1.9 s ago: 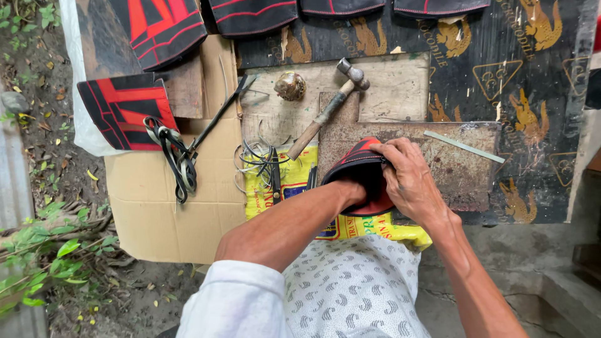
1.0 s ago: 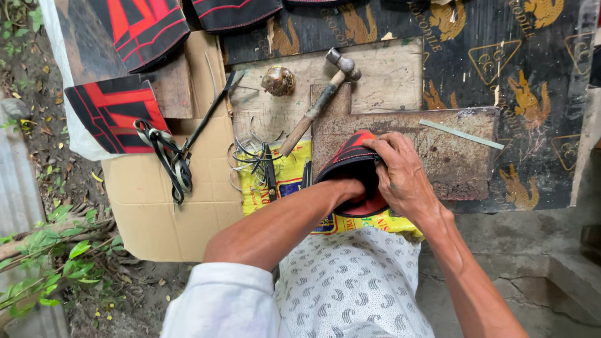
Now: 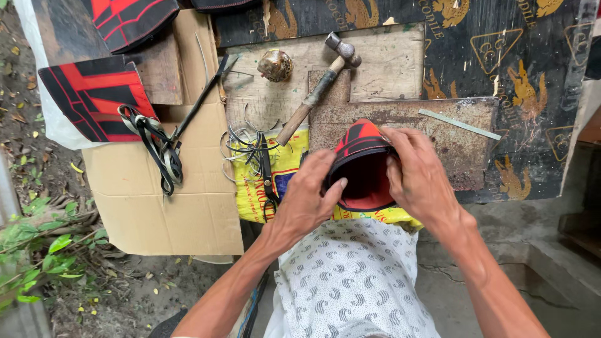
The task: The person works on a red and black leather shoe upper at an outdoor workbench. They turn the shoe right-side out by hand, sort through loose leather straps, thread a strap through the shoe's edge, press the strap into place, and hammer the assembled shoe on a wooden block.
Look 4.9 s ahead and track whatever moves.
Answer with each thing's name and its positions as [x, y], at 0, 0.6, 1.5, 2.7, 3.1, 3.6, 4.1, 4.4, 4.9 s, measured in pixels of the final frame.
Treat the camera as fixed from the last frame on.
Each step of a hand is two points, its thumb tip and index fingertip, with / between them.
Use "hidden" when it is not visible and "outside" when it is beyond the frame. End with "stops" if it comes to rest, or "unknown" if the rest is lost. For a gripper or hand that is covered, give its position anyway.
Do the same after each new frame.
red and black leather shoe upper with cream stripe: [362, 165] [375, 163] [375, 161] [376, 160] [368, 151] [381, 156] [399, 136] [368, 123] [325, 123]
tangled bundle of black and grey straps: [155, 146] [155, 146] [155, 146] [155, 146] [155, 146] [155, 146] [155, 146] [147, 124] [135, 151]
left hand: [343, 181]/[331, 149] [341, 185]/[344, 156] [339, 188]/[341, 159] [351, 181]/[344, 152] [354, 168]/[348, 144] [293, 155]/[293, 138] [188, 151]/[185, 147] [168, 131]/[141, 127] [146, 140]/[151, 133]
right hand: [396, 161]/[385, 135] [346, 157]/[347, 152] [345, 156]/[348, 148] [339, 159]/[344, 148] [355, 167]/[359, 158] [419, 165]/[420, 156] [431, 115]/[426, 108] [404, 83]/[396, 76] [347, 77]/[328, 72]

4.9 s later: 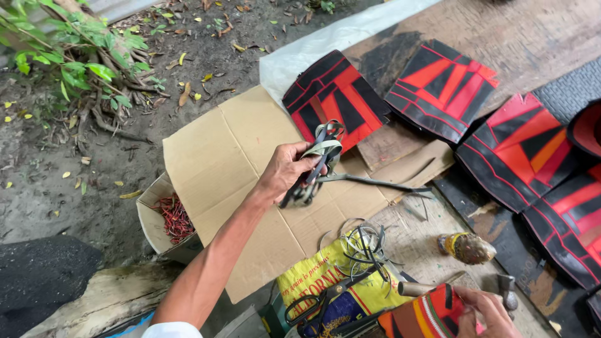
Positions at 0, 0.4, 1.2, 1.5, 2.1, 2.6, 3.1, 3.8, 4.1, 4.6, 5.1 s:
tangled bundle of black and grey straps: [317, 161] [321, 165] [291, 128] [289, 137] [311, 147] [337, 143] [338, 139] [355, 157] [393, 156] [332, 169] [337, 155]
left hand: [318, 158]/[323, 157] [326, 154]/[335, 153] [285, 99]/[288, 110] [290, 113]/[291, 117] [309, 133]/[306, 130] [329, 149]/[341, 143] [339, 153]/[345, 138] [281, 152]/[280, 140] [269, 155]/[274, 149] [310, 127]/[325, 115] [330, 150]/[343, 154]
right hand: [469, 308]/[461, 286] [347, 228]/[349, 214] [410, 274]/[417, 274] [415, 256]/[415, 251] [397, 206]/[399, 202] [348, 179]/[359, 169] [339, 193]/[352, 181] [419, 145]/[416, 145] [447, 134]/[441, 132] [362, 162]/[364, 151] [342, 184]/[350, 163]

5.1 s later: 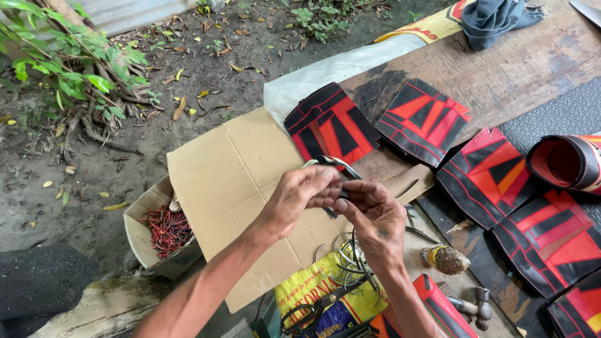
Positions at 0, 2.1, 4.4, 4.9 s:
tangled bundle of black and grey straps: [336, 178] [352, 195] [343, 195] [336, 201]
left hand: [328, 173]/[339, 177] [195, 155]/[198, 156] [203, 150]/[204, 149] [182, 262]/[191, 264]
right hand: [339, 203]/[345, 185] outside/[584, 30] [365, 148]/[339, 117] unknown

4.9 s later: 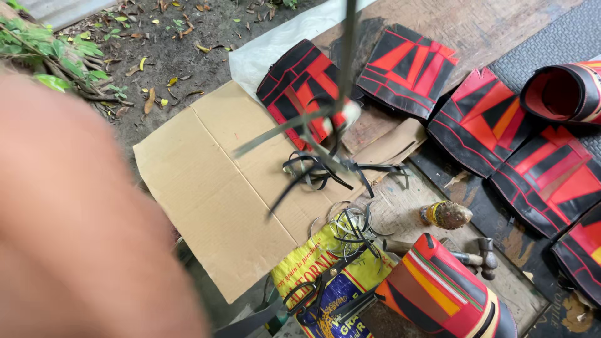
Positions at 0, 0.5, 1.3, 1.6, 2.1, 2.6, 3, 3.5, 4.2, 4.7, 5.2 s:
red and black leather shoe upper with cream stripe: [446, 293] [446, 293] outside [407, 336] outside outside outside [392, 330] [387, 330] [385, 326] [383, 326]
tangled bundle of black and grey straps: [323, 171] [313, 180] stops
single black leather strap: [249, 322] [273, 267] [361, 304] [340, 327] [334, 316] outside outside outside outside stops
left hand: [145, 261]/[157, 262] [230, 299]/[241, 305] [349, 305]/[349, 299] outside outside outside outside outside outside outside outside

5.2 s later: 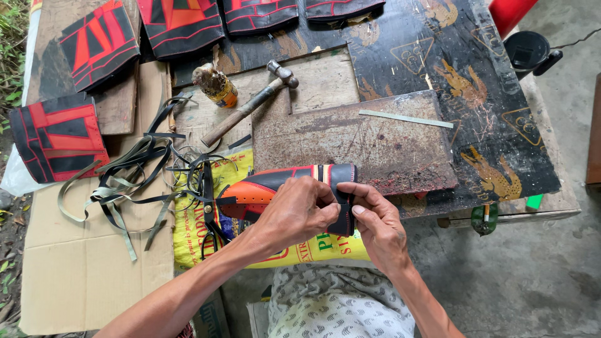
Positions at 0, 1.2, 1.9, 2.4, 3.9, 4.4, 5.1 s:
red and black leather shoe upper with cream stripe: [289, 196] [299, 195] [301, 195] [310, 191] [316, 185] [318, 184] [318, 179]
single black leather strap: [338, 199] [310, 203] [312, 201] [306, 194] [300, 193] stops
left hand: [335, 209]/[328, 211] [284, 204]/[276, 208] [286, 201]/[276, 206] [270, 197]/[262, 201] [264, 198]/[252, 201] [268, 200]/[255, 201] [271, 194]/[261, 190]
right hand: [356, 208]/[344, 186] [340, 200]/[341, 186] [337, 197]/[342, 183] [347, 189]/[358, 174] [340, 211]/[340, 187] [342, 210]/[339, 186] [321, 218]/[333, 179]

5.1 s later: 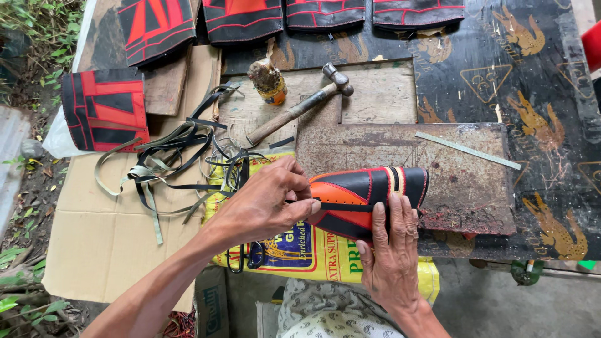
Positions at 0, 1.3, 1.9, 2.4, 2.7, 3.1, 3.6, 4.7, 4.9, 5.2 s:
single black leather strap: [343, 207] [316, 201] [312, 208] [317, 209] [313, 199] [319, 194] [313, 200] stops
left hand: [316, 209]/[304, 202] [292, 207]/[290, 204] [287, 219]/[293, 201] [291, 212]/[295, 200] [303, 202]/[294, 195] [309, 174]/[303, 158] [293, 185]/[287, 145] [283, 210]/[292, 203] [284, 209]/[289, 206] [283, 206]/[278, 209]
right hand: [359, 240]/[381, 203] [325, 232]/[335, 195] [328, 234]/[339, 197] stops

